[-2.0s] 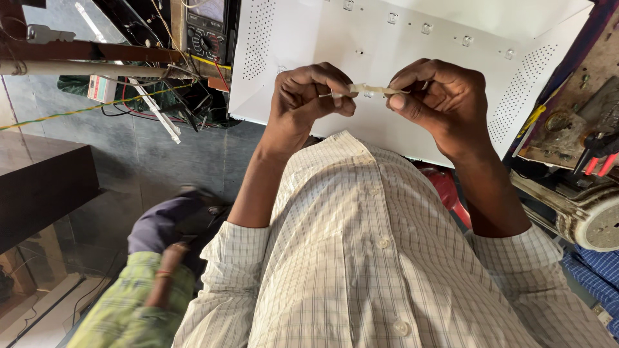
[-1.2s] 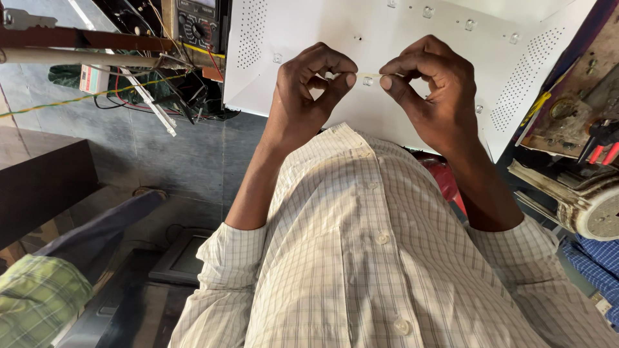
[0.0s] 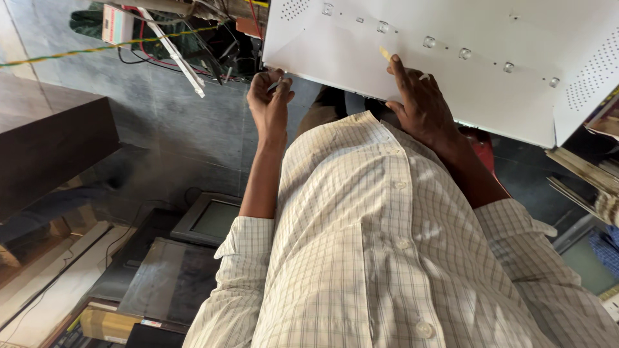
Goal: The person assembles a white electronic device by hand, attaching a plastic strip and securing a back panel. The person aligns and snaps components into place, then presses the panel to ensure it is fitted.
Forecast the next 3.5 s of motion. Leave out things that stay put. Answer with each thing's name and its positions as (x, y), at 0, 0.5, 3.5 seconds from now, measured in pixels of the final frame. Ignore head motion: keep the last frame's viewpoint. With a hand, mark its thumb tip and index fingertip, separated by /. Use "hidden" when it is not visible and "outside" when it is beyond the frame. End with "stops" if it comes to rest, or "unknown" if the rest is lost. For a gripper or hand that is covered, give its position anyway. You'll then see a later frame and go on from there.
white perforated reflector sheet: (445, 43) (484, 26) (514, 77)
short beige tape strip: (385, 54) (366, 63) hidden
short beige tape strip: (285, 77) (341, 79) hidden
left hand: (287, 78)/(282, 76) (342, 78)/(337, 80) (348, 32)/(352, 29)
right hand: (385, 107)/(398, 58) (392, 87)/(379, 61) (460, 67)/(484, 51)

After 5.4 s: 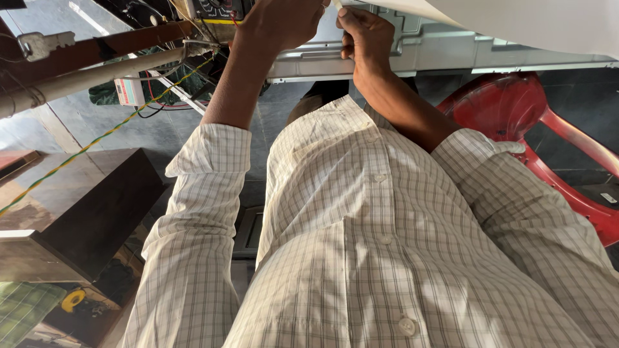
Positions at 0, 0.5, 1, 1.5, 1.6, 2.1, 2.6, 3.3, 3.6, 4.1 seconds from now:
white perforated reflector sheet: (493, 17) (497, 17) (497, 24) (500, 24) (503, 24) (483, 20) (499, 16) (487, 4) (489, 3) outside
left hand: (322, 10)/(317, 2) (322, 9)/(319, 4) (312, 17)/(315, 11) (308, 23)/(322, 12) (313, 19)/(329, 2) (309, 22)/outside (306, 23)/(321, 4) (317, 15)/outside (313, 26)/outside (306, 22)/outside
right hand: (342, 15)/(340, 17) (338, 3)/(339, 10) (337, 10)/(342, 15) (338, 8)/(343, 15) (339, 9)/(343, 14) (338, 9)/(350, 12) (335, 8)/(340, 26) (331, 41)/(332, 8) (327, 44)/(333, 8) (328, 43)/(333, 1)

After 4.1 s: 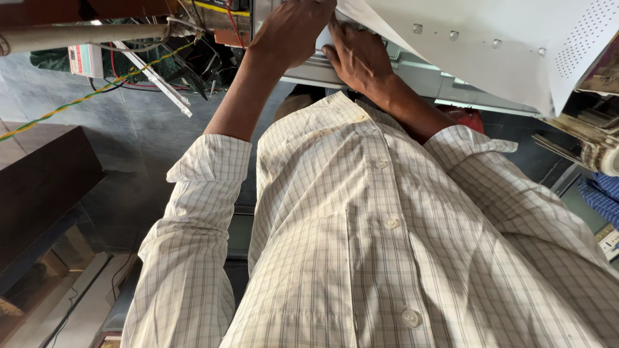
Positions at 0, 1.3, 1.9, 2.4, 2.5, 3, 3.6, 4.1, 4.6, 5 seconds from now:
white perforated reflector sheet: (469, 34) (451, 27) (448, 34) (448, 34) (448, 34) outside outside outside outside outside
short beige tape strip: hidden hidden (318, 50) (329, 47) (331, 43) hidden hidden hidden (517, 47) (515, 41)
left hand: (308, 30)/outside (311, 36)/(311, 24) (315, 56)/(325, 39) (323, 59)/(325, 28) (324, 57)/(327, 29) (455, 88)/(482, 49) (499, 33)/(511, 24) (496, 17)/(502, 3) (490, 16)/outside (491, 13)/outside
right hand: (324, 53)/(334, 14) (318, 55)/(319, 27) (326, 49)/(329, 28) (337, 41)/(341, 19) (336, 43)/(339, 23) (330, 47)/(330, 27) (371, 79)/(379, 53) (521, 63)/(538, 40) (519, 44)/(525, 47) (512, 42)/(524, 39)

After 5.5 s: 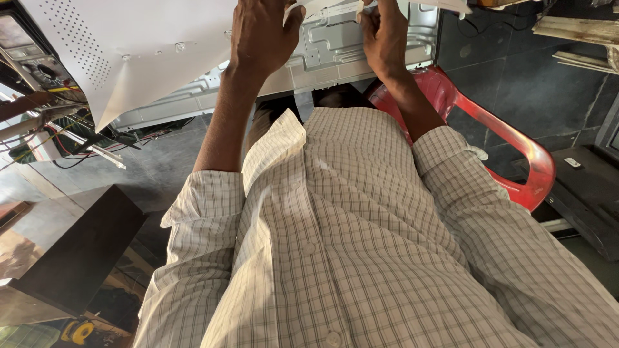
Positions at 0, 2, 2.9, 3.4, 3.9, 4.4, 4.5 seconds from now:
right hand: (359, 12)/outside (355, 15)/outside (359, 5)/outside (359, 6)/(358, 2) (363, 18)/(359, 11) (364, 23)/(361, 12) (364, 22)/(360, 17)

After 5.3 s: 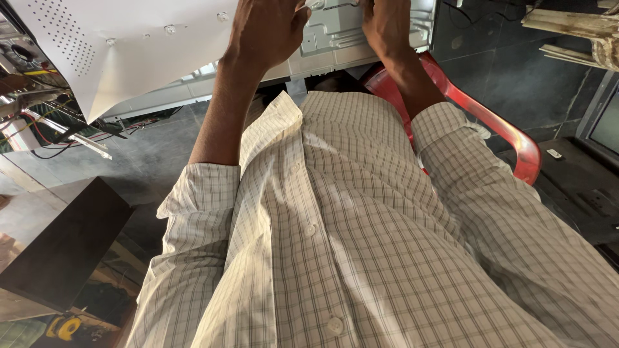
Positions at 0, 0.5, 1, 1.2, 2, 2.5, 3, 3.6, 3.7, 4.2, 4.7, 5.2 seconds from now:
white perforated reflector sheet: (164, 27) (189, 22) (238, 18) (241, 16) (225, 18) (243, 1) outside outside outside outside outside outside
left hand: (304, 13)/(298, 6) (306, 21)/(297, 10) (325, 80)/(322, 39) (340, 88)/(336, 18) (330, 59)/outside (257, 52)/(220, 12) (210, 46)/(165, 21) (131, 23)/(73, 33) (129, 15)/(99, 22) outside outside outside

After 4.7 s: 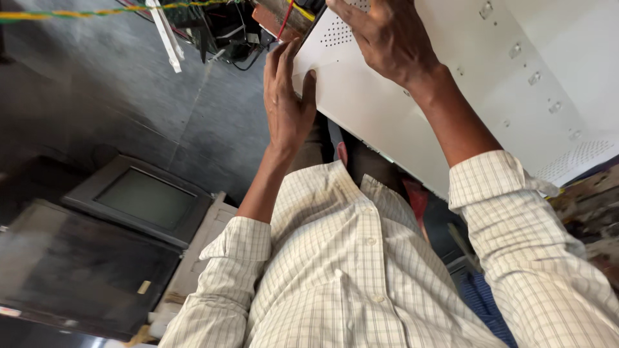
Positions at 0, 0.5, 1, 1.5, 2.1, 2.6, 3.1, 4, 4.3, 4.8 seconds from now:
white perforated reflector sheet: (464, 72) (473, 69) (479, 71) (485, 70) (486, 72) (480, 73) (483, 76) (475, 80) stops
left hand: (309, 73)/(295, 42) (313, 69)/(300, 50) (297, 60)/(302, 71) (299, 59)/(303, 81) (315, 70)/(299, 65) (314, 83)/(299, 77) (312, 85)/(293, 73) (307, 93)/(293, 75) (304, 90)/(297, 74) (310, 88)/(291, 70)
right hand: (358, 14)/outside (373, 19)/(336, 2) (375, 31)/(336, 16) (375, 28)/(340, 15) (376, 28)/(342, 13) (372, 29)/(346, 25) (351, 39)/(345, 35) (317, 78)/(309, 58) (314, 76)/(308, 58) (325, 67)/(308, 56)

